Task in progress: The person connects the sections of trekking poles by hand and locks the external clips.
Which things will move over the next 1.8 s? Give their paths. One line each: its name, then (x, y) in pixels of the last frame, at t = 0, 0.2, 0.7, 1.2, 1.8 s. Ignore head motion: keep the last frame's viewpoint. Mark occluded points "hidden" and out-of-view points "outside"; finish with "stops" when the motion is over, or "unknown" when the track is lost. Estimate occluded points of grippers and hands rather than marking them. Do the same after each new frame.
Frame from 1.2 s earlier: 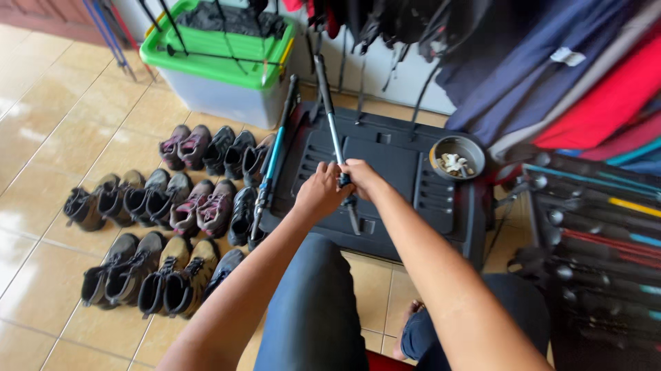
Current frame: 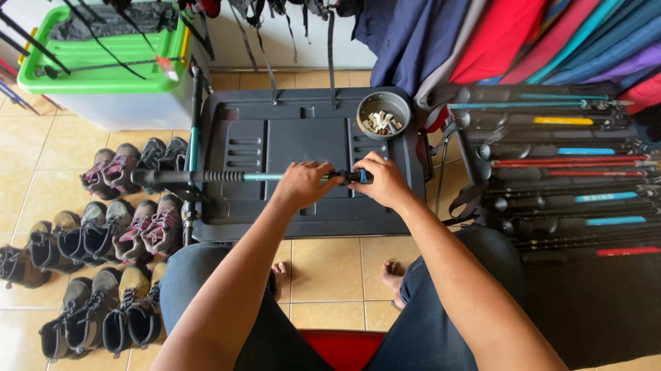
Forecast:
light blue trekking pole with dark grip: (268, 177) (271, 187) (273, 186) (270, 179) (274, 193)

